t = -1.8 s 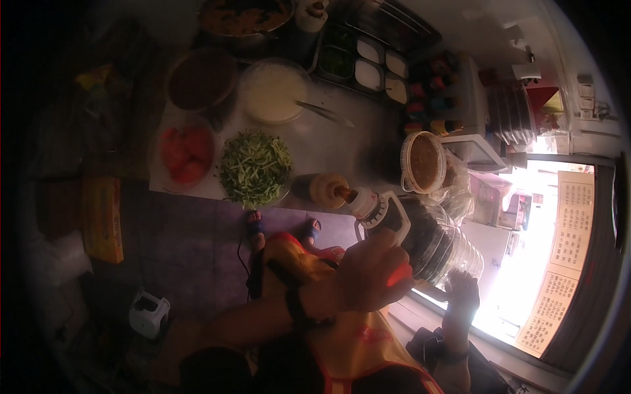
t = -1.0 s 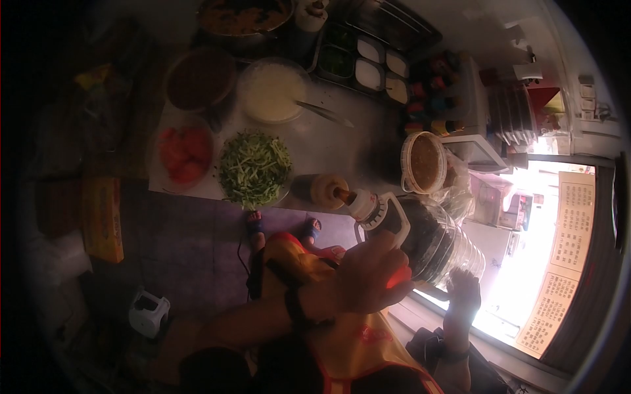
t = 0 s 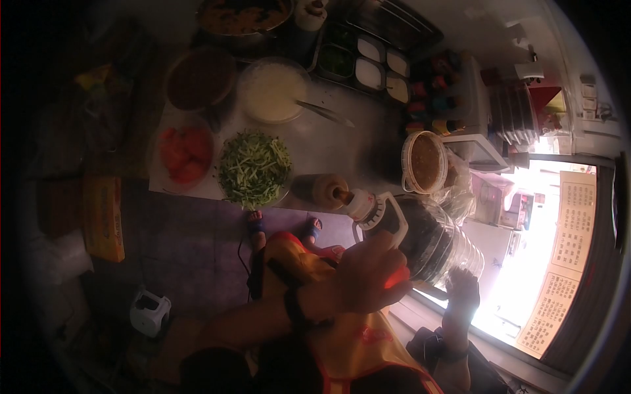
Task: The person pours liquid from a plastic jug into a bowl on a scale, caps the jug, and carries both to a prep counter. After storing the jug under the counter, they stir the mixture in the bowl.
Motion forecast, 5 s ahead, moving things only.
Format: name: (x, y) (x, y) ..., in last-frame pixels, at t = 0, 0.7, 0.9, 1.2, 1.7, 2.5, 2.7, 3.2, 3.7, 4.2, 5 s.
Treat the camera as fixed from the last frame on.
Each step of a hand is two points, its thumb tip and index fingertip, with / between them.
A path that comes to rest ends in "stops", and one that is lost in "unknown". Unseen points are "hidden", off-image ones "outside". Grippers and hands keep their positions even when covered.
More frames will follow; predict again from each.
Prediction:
clear plastic jug with white handle: (424, 235) (423, 235) (423, 235) (424, 234) (418, 234) (425, 222) (430, 222) (475, 236) (473, 243) (470, 241) (390, 311)
red jug cap: (396, 279) (396, 278) (396, 278) (396, 278) (404, 280) (476, 278) (474, 282) (472, 239) (479, 242) (477, 239) (398, 325)
right hand: (462, 280)/(461, 271) (465, 279)/(463, 269) (466, 279)/(463, 269) (466, 278)/(463, 268) (450, 275)/(450, 267) (400, 223)/(385, 218) (409, 227)/(396, 215) (474, 247)/(462, 240) (467, 260)/(453, 258) (466, 257)/(453, 254) (422, 321)/(408, 323)

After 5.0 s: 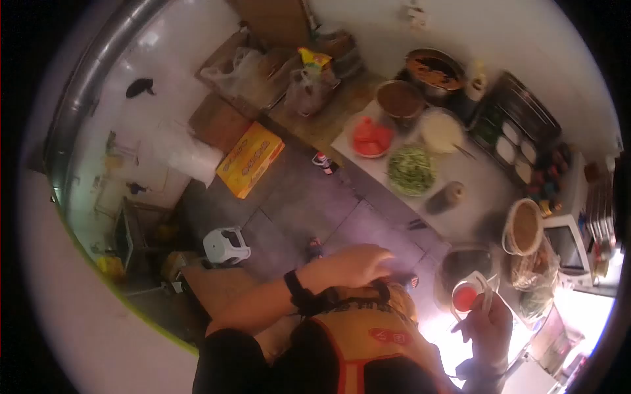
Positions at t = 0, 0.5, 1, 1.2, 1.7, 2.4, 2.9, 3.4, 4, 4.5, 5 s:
clear plastic jug with white handle: (466, 276) (316, 216) (323, 171) (337, 167) (352, 157) hidden hidden hidden hidden hidden hidden
red jug cap: (464, 297) (332, 221) (322, 167) (335, 159) hidden hidden hidden hidden hidden hidden hidden
small squeeze bottle nozzle cap: (498, 268) (498, 268) (498, 268) (498, 268) (498, 268) (498, 268) (498, 268) (498, 268) (498, 268) (498, 268) (496, 245)
dark sauce jug with red cap: (326, 164) (326, 164) (326, 164) (326, 164) (326, 164) (326, 163) (334, 173) (356, 168) hidden hidden hidden
left hand: (386, 275)/(390, 255) (300, 215)/(301, 220) (323, 173)/(328, 179) (337, 172)/(344, 175) (360, 156)/(366, 155) (304, 197)/(306, 194) (279, 221)/(281, 218) (275, 227)/(277, 225) (264, 212)/(265, 212) (297, 189)/(300, 185) (435, 214)/(441, 181)
right hand: (485, 299)/(472, 304) (329, 224)/(336, 222) (318, 170)/(323, 169) (331, 165)/(336, 161) (337, 159)/(344, 154) (319, 159)/(323, 151) (326, 167)/(334, 160) (348, 162)/(353, 156) (312, 222)/(316, 220) (477, 288)/(486, 292) (489, 254)/(492, 249)

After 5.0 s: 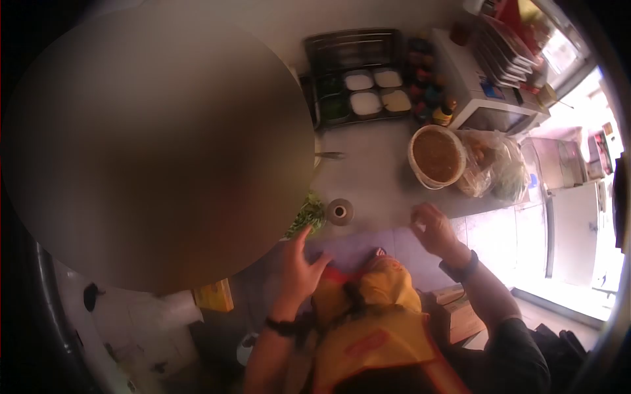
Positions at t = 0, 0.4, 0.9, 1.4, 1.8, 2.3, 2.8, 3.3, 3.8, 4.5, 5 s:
translucent squeeze bottle: (339, 213) (334, 211) (342, 213) (327, 184) (314, 158) (296, 124) (277, 108) (287, 104) stops
small squeeze bottle nozzle cap: (415, 211) (381, 209) (331, 206) (320, 172) (310, 141) (296, 97) (271, 96) (273, 98) (265, 99) stops
metal ladle: hidden (253, 185) (253, 185) (253, 185) (253, 185) (253, 185) (253, 185) (253, 185) (245, 174) (225, 163) (225, 160)
left hand: (328, 255)/(309, 228) (349, 226)/(339, 194) (347, 226)/(338, 198) (345, 221)/(339, 197) (345, 217)/(336, 189) (256, 254)/(256, 240) (237, 259)/(237, 251) (231, 258)/(232, 252) (227, 257)/(229, 253) (237, 260)/(239, 254) (249, 255)/(253, 250)
right hand: (414, 225)/(414, 217) (343, 221)/(336, 218) (332, 225)/(336, 211) (331, 224)/(334, 210) (327, 208)/(339, 202) (285, 106)/(302, 100) (267, 103)/(275, 93) (270, 108)/(274, 90) (240, 184)/(247, 169) (242, 190)/(226, 181) (233, 179)/(231, 168)

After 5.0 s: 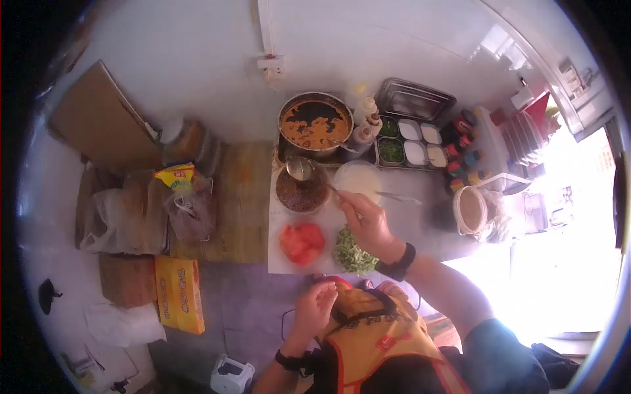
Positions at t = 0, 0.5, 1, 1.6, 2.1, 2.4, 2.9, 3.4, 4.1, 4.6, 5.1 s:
metal ladle: (323, 183) (341, 173) (511, 200) (485, 217) (480, 223) (480, 241) (424, 319) (308, 377) (211, 319) (184, 264) (181, 248)
white tub of brown sauce: (470, 210) (470, 210) (470, 210) (472, 209) (461, 216) (455, 229) (404, 298) (285, 353) (215, 305) (190, 254) (189, 233)
left hand: (334, 292)/(333, 286) (361, 286)/(360, 282) (445, 240)/(441, 242) (459, 219)/(454, 221) (455, 229)/(452, 227) (448, 247)/(446, 244) (391, 323)/(387, 321) (281, 378)/(276, 376) (214, 334)/(210, 330) (177, 277)/(174, 275) (171, 252)/(168, 249)
right hand: (345, 209)/(341, 196) (390, 187)/(375, 182) (534, 227)/(528, 218) (493, 233)/(492, 226) (487, 229)/(485, 227) (490, 247)/(487, 245) (443, 326)/(442, 321) (322, 383)/(319, 377) (220, 329)/(221, 325) (184, 273)/(186, 270) (179, 258)/(183, 257)

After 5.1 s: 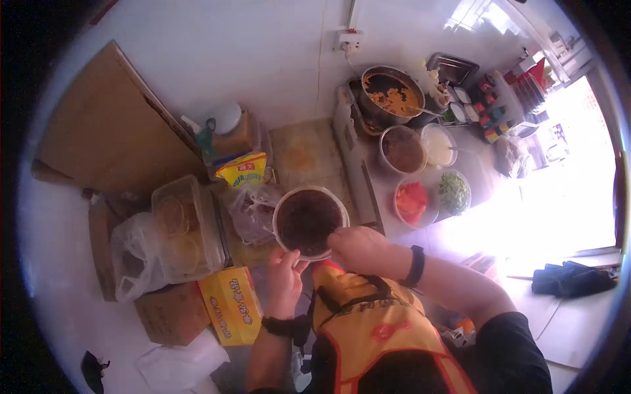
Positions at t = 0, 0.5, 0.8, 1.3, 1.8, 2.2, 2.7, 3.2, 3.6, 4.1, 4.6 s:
metal ladle: (325, 239) (340, 228) (334, 223) (334, 224) (327, 225) (324, 225) (326, 233) (328, 223) (329, 216) (331, 206) (325, 210)
white tub of brown sauce: (311, 223) (323, 218) (327, 217) (326, 217) (320, 212) (316, 211) (315, 211) (317, 208) stops
left hand: (296, 253)/(289, 251) (305, 247)/(301, 239) (310, 245)/(303, 242) (309, 243)/(301, 243) (304, 239)/(297, 239) (300, 236)/(293, 237) (299, 236)/(292, 237) (297, 236)/(290, 232) (300, 234)/(302, 231) stops
right hand: (336, 250)/(336, 247) (347, 243)/(346, 240) (341, 234)/(338, 232) (343, 233)/(340, 228) (341, 233)/(336, 228) (345, 236)/(334, 224) (342, 249)/(338, 243) (336, 248)/(337, 244) (333, 240)/(332, 236) (338, 218)/(335, 216) (333, 219)/(330, 218)

